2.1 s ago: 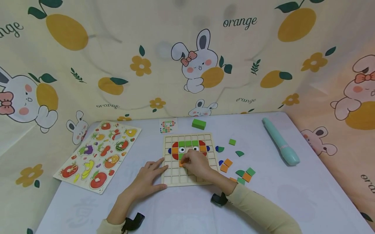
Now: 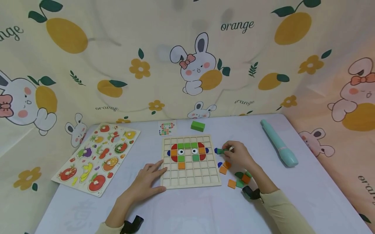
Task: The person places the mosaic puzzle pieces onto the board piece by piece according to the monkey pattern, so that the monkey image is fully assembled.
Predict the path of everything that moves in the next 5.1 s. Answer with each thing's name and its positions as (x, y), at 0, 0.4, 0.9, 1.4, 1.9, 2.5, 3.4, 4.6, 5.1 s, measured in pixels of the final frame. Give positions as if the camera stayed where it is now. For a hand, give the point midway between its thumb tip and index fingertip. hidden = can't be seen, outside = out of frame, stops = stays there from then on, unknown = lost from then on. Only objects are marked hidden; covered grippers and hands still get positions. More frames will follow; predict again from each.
green quarter-circle tile: (220, 151) (183, 156) (177, 161) (174, 165) stops
right hand: (226, 151) (186, 157) (178, 162) (177, 162) (177, 164) (178, 165) (234, 183) (235, 184) (231, 182)

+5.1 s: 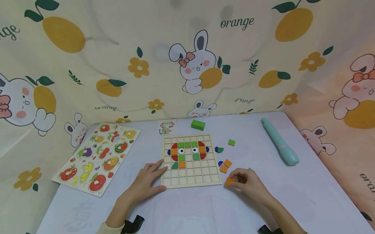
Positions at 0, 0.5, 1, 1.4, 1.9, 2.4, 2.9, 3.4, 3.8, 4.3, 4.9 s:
orange square tile: (230, 182) (205, 169) (190, 163) stops
teal green square tile: (250, 170) (250, 170) (250, 170) (250, 170) (250, 170) (250, 170) (251, 172) (251, 174) (252, 174) (243, 159) (181, 170)
right hand: (232, 181) (207, 168) (192, 163) (190, 164) (191, 164) (208, 157) (234, 161) (253, 175) (252, 175) (243, 161) (183, 169)

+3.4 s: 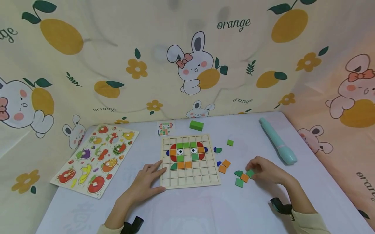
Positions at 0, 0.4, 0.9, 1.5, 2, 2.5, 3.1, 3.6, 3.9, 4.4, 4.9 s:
teal green square tile: (250, 174) (250, 173) (241, 159) (180, 171) stops
right hand: (252, 175) (251, 175) (241, 161) (182, 170) (183, 170) (182, 174) (181, 175) (181, 173) (182, 171) (225, 141) (233, 142)

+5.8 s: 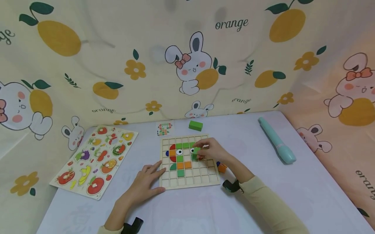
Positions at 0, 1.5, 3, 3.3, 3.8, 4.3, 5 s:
bright green square tile: (196, 150) (173, 174) stops
orange square tile: (222, 168) (222, 168) (222, 169) (221, 169) (202, 169) (189, 173) (188, 173)
right hand: (199, 149) (174, 172) (224, 170) (222, 171) (205, 165) (192, 170) (191, 172)

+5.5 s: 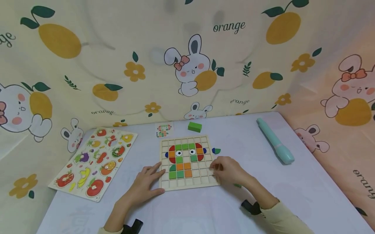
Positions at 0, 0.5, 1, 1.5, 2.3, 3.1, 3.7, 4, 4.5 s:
green quarter-circle tile: (237, 173) (236, 173) (215, 165) (196, 173) stops
right hand: (215, 170) (239, 174) (214, 167) (198, 170) (196, 170) (196, 170) (200, 169) (219, 166) (239, 173)

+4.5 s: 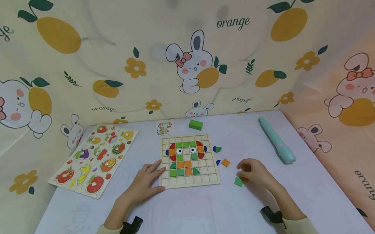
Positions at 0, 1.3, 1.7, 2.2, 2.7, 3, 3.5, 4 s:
teal green square tile: (238, 182) (190, 177) (181, 180) stops
right hand: (240, 172) (192, 176) (183, 178) (183, 180) (199, 170) (222, 162) (229, 163) (228, 162)

